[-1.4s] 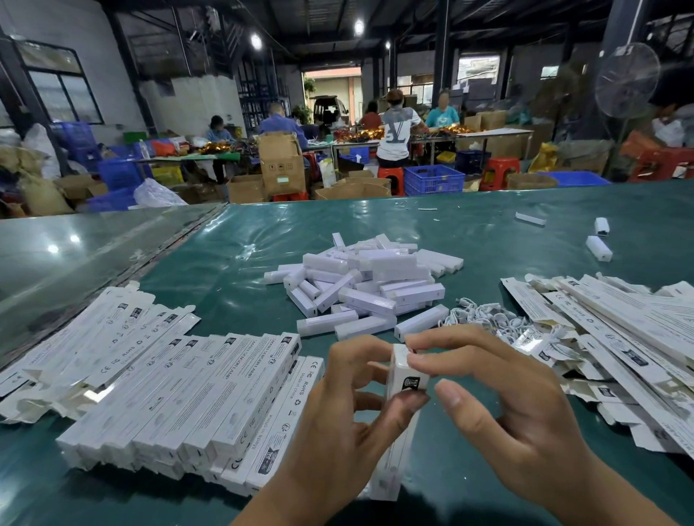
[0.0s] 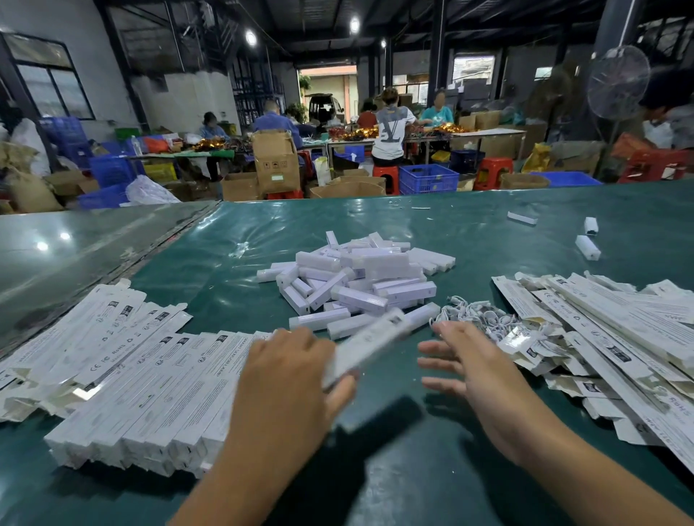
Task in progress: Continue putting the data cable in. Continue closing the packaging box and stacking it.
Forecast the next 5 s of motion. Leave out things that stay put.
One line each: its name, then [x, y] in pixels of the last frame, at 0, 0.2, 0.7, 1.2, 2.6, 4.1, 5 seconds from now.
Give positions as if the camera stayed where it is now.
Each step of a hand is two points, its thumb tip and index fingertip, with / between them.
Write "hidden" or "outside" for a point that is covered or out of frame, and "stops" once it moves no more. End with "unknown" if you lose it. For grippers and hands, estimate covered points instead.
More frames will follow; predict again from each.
long white packaging box: [342, 360] [273, 362] [286, 380] [285, 379] [269, 390] stops
long white packaging box: hidden hidden hidden [550, 317] [368, 361] [374, 385] [382, 388]
coiled white data cable: hidden hidden hidden hidden [489, 316] [440, 407] [440, 407]
left hand: [358, 381]/[334, 378] [285, 349]/[259, 375] [300, 365]/[283, 335] [287, 365]/[289, 363] [393, 367]/[407, 343] [404, 384]/[407, 373] [400, 395]/[409, 361]
right hand: [439, 324]/[427, 336] [446, 321]/[433, 333] [434, 331]/[425, 346] [506, 325]/[518, 327] [472, 321]/[459, 295] [435, 349]/[417, 337] [412, 354]/[391, 350]

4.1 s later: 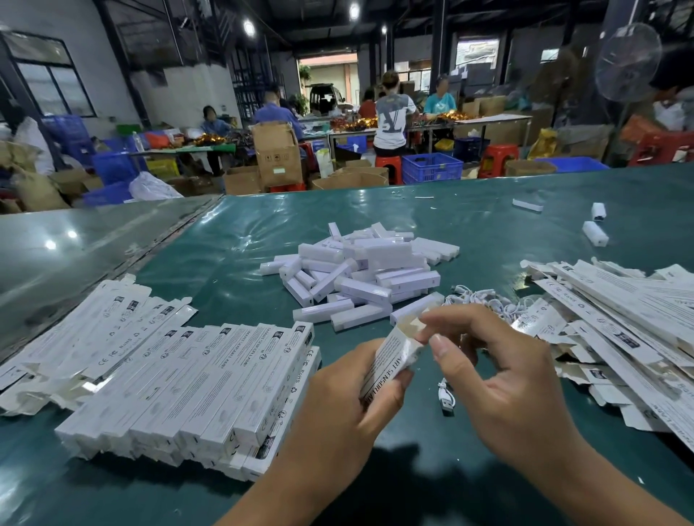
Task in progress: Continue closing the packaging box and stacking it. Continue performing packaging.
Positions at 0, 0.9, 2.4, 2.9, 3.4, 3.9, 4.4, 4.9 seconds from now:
long white packaging box: [377, 374] [385, 378] [383, 406] [402, 412] [367, 363] [364, 366] [377, 364] [381, 374]
white rectangular sensor light: [418, 308] [418, 308] [418, 308] [418, 308] [418, 308] [419, 294] [489, 264] [469, 324]
left hand: [407, 373]/[410, 362] [403, 383]/[412, 350] [423, 405]/[415, 371] [429, 422]/[418, 389] [371, 337]/[348, 305] [404, 372]/[388, 375] [413, 363]/[382, 362] [415, 379]/[385, 376]
right hand: [438, 337]/[420, 326] [414, 343]/[395, 339] [476, 312]/[420, 296] [437, 352]/[400, 306] [417, 327]/[403, 318] [413, 288]/[416, 285] [514, 274]/[484, 254] [505, 294]/[475, 306]

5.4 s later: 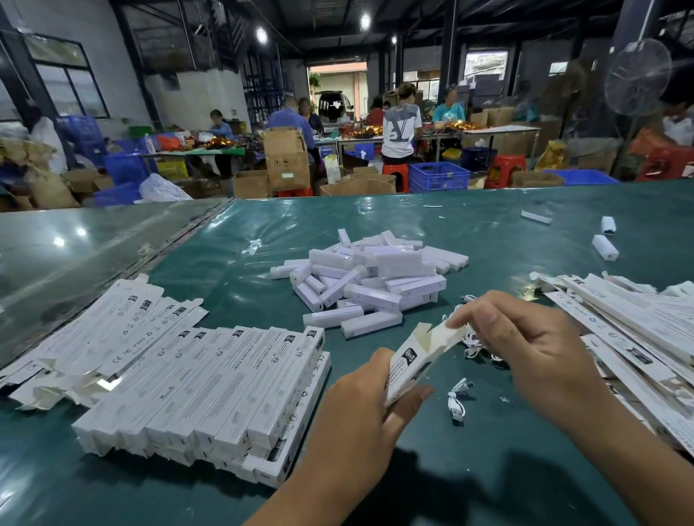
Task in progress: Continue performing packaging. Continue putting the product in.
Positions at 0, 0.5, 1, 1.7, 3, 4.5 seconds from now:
long white packaging box: [396, 380] [386, 367] [377, 370] [377, 366] [394, 368] [410, 405]
coiled white data cable: [458, 400] [458, 397] [439, 370] [431, 340] hidden hidden
left hand: [437, 388]/[397, 389] [421, 372]/[410, 344] [414, 363]/[400, 357] [416, 364]/[403, 357] [420, 373]/[401, 376] [421, 370]/[419, 336]
right hand: [481, 304]/[452, 324] [447, 419]/[459, 389] [445, 370]/[441, 366] [439, 342]/[435, 337] [447, 341]/[424, 318] [449, 337]/[408, 329]

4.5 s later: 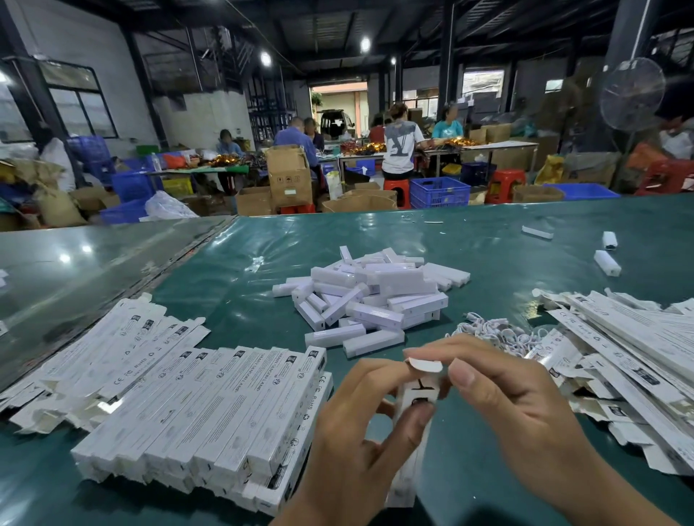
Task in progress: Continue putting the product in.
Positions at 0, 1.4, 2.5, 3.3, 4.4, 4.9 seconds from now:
long white packaging box: [412, 432] [424, 433] [415, 435] [434, 401] [403, 378] [167, 369]
left hand: [423, 395]/[421, 360] [444, 424]/[424, 357] [443, 420]/[421, 372] [420, 413]/[417, 386] [403, 396]/[390, 378] [191, 356]/[168, 350]
right hand: [450, 362]/[409, 353] [446, 361]/[424, 355] [437, 395]/[424, 374] [473, 361]/[451, 365] [445, 351]/[442, 338] [439, 367]/[429, 363]

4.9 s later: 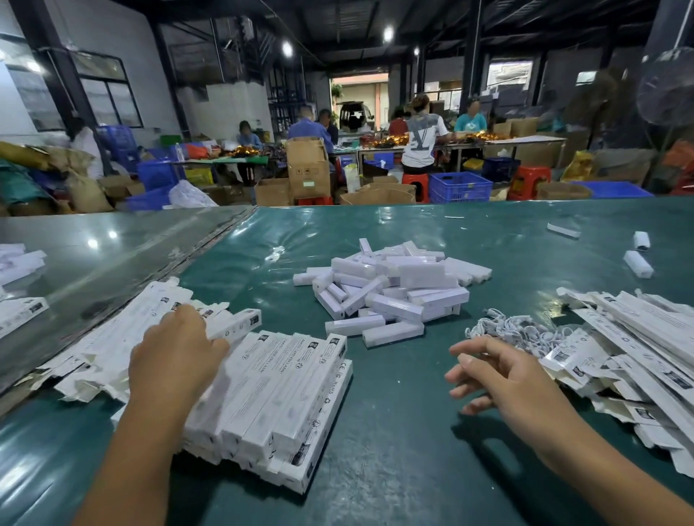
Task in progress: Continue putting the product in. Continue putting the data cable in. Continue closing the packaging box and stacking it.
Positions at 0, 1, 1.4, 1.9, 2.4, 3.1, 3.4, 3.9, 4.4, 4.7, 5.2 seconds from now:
long white packaging box: hidden hidden [627, 357] [425, 370] [436, 378] [410, 366] [413, 365] [406, 363] [416, 373] [417, 382] [425, 385]
left hand: [219, 337]/[199, 330] [464, 450]/[459, 427] [457, 430]/[448, 416] [431, 396]/[416, 340] [474, 410]/[455, 362] [434, 381]/[429, 360] [436, 381]/[430, 361] [432, 380]/[425, 358] [436, 387]/[435, 356] [436, 394]/[436, 363] [444, 392]/[442, 363]
right hand: [461, 359]/[451, 355] [529, 368]/[566, 360] [585, 326]/[581, 336] [493, 337]/[472, 338] [468, 343]/[473, 363] [489, 348]/[478, 320] [487, 352]/[476, 322] [478, 355]/[468, 320] [484, 355]/[465, 332] [487, 340]/[462, 318] [466, 340]/[482, 326]

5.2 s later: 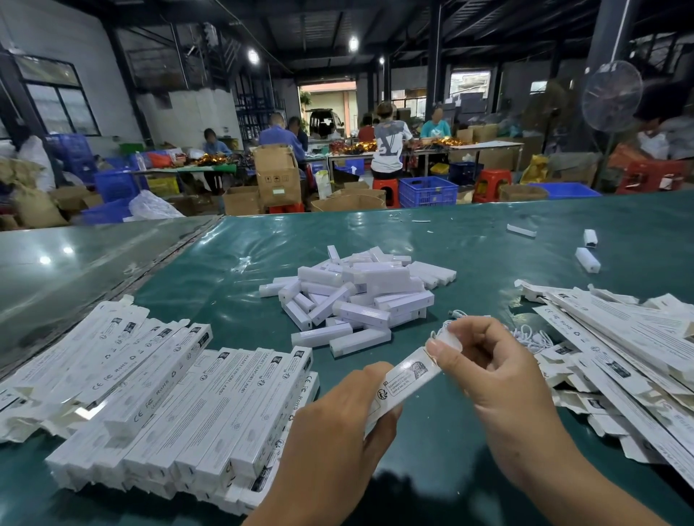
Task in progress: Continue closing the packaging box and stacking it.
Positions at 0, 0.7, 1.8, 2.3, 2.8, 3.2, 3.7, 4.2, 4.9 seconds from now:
long white packaging box: [385, 395] [384, 400] [386, 406] [407, 439] [391, 379] [349, 405] [361, 396] [363, 390] [364, 402]
white rectangular sensor light: [361, 314] [361, 314] [361, 314] [361, 314] [361, 314] [359, 315] [396, 308] [488, 341] [443, 328]
left hand: [404, 401]/[401, 371] [393, 393]/[393, 364] [400, 401]/[397, 371] [418, 481]/[414, 427] [365, 365]/[355, 349] [397, 396]/[375, 388] [417, 414]/[401, 395] [403, 398]/[393, 387] [394, 404]/[368, 411]
right hand: [422, 347]/[439, 330] [417, 348]/[397, 329] [421, 341]/[390, 351] [401, 383]/[379, 333] [434, 381]/[409, 373] [363, 300]/[370, 295] [370, 329]/[391, 300] [483, 291]/[499, 319] [471, 310]/[460, 307]

